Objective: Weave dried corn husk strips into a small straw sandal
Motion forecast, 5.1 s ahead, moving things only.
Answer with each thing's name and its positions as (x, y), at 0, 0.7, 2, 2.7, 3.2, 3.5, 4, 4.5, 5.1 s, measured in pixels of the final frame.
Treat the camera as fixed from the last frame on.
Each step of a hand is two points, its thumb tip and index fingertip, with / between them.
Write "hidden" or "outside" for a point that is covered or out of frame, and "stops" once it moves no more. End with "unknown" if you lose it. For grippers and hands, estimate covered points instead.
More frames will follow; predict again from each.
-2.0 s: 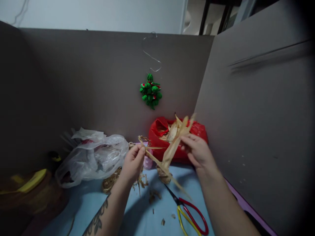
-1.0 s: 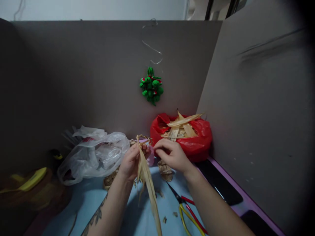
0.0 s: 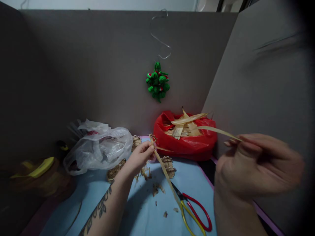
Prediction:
braided corn husk strip: (155, 148) (157, 152) (153, 149) (151, 149) (150, 146) (154, 146) (154, 146) (154, 147) (159, 143)
left hand: (156, 146)/(155, 153) (160, 150)/(155, 156) (156, 146)/(154, 152) (153, 146)/(152, 150) (152, 144)/(151, 149) (155, 146)/(155, 150) (152, 148)/(154, 151) (153, 149)/(154, 150) (161, 154)/(164, 148)
right hand: (243, 139)/(240, 137) (159, 150)/(159, 151) (158, 147)/(155, 146) (154, 156)/(152, 158) (153, 150)/(155, 145) (153, 149)/(154, 149) (157, 148)/(157, 151) (157, 147)/(156, 151) (159, 143)/(161, 147)

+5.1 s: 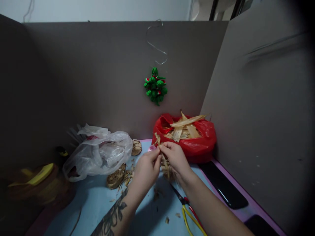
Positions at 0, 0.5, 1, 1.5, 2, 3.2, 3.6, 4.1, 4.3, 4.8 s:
braided corn husk strip: (159, 146) (156, 147) (155, 149) (151, 148) (149, 145) (162, 145) (163, 144) (157, 148) (157, 146) (160, 147)
left hand: (161, 157)/(164, 150) (156, 153)/(156, 146) (155, 152)/(155, 156) (150, 151)/(152, 154) (150, 147)/(149, 151) (155, 156)/(153, 158) (154, 156)/(153, 159) (156, 154)/(158, 150) stops
right hand: (159, 146)/(161, 150) (156, 148)/(158, 151) (157, 150)/(157, 153) (153, 152)/(153, 154) (155, 150)/(152, 146) (163, 144)/(168, 146) (164, 143)/(169, 145) (159, 149)/(162, 151) stops

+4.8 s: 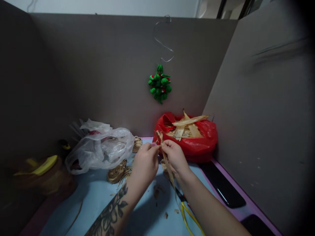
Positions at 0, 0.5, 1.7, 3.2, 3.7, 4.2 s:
braided corn husk strip: (161, 144) (158, 145) (148, 144) (158, 145) (162, 143) (156, 145)
left hand: (157, 152)/(162, 148) (158, 153)/(160, 149) (150, 142)/(148, 147) (155, 149)/(157, 148) (161, 153)/(165, 149) (155, 149)/(156, 147)
right hand: (159, 145)/(162, 148) (156, 146)/(159, 150) (151, 153)/(147, 148) (160, 148)/(160, 151) (162, 144)/(163, 147) (156, 146)/(158, 149)

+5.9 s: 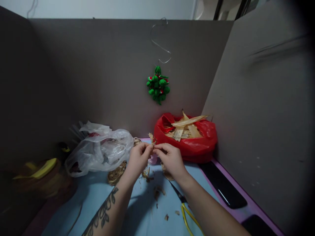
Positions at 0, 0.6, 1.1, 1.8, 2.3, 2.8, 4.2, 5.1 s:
braided corn husk strip: (153, 145) (155, 145) (161, 143) (154, 145) (153, 143) (149, 143) (161, 142) (154, 144)
left hand: (153, 146)/(153, 152) (153, 148)/(155, 147) (160, 155)/(167, 150) (156, 149)/(156, 153) (152, 147)/(153, 151) (151, 144)/(152, 149) (157, 152)/(160, 147) (152, 148)/(153, 152)
right hand: (155, 150)/(153, 149) (159, 147)/(159, 150) (162, 144)/(163, 148) (157, 147)/(157, 151) (156, 149)/(154, 151) (155, 149)/(152, 144) (159, 144)/(161, 147) (156, 149)/(156, 151)

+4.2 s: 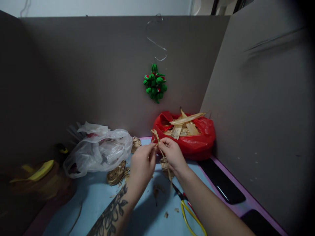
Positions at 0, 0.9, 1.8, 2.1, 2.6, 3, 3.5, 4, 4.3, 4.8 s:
braided corn husk strip: (158, 141) (152, 143) (152, 142) (153, 142) (158, 141) (156, 142) (153, 143) (148, 143) (143, 143) (151, 143)
left hand: (155, 151)/(158, 145) (151, 147)/(151, 151) (151, 146)/(151, 151) (151, 147)/(153, 151) (157, 152)/(161, 151) (151, 149)/(155, 145) (154, 149)/(153, 154) (149, 146)/(148, 150) (146, 143)/(144, 147) (151, 147)/(151, 152)
right hand: (157, 143)/(159, 146) (154, 148)/(154, 150) (152, 147)/(153, 150) (154, 147)/(156, 150) (158, 145)/(159, 148) (154, 147)/(158, 149) (154, 148)/(156, 151) (150, 152)/(150, 153) (149, 153)/(145, 150) (153, 148)/(154, 151)

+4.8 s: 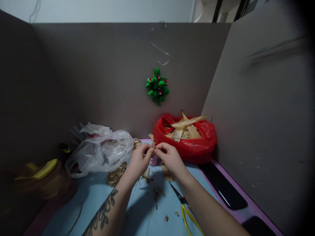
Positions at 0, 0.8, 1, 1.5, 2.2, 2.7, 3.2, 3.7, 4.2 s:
braided corn husk strip: (153, 144) (162, 141) (161, 142) (153, 144) (149, 142) (151, 142) (154, 144) (157, 143) (159, 141)
left hand: (153, 149)/(153, 154) (158, 157)/(164, 146) (154, 151)/(157, 143) (156, 151)/(154, 156) (152, 147)/(151, 152) (153, 146)/(152, 152) (154, 150)/(155, 156) (155, 151)/(158, 148) (160, 155)/(165, 152)
right hand: (155, 150)/(156, 152) (160, 144)/(163, 148) (158, 145)/(161, 147) (157, 150)/(157, 151) (153, 153)/(152, 155) (154, 151)/(154, 148) (156, 150)/(157, 153) (160, 148)/(160, 151) (161, 145)/(163, 147)

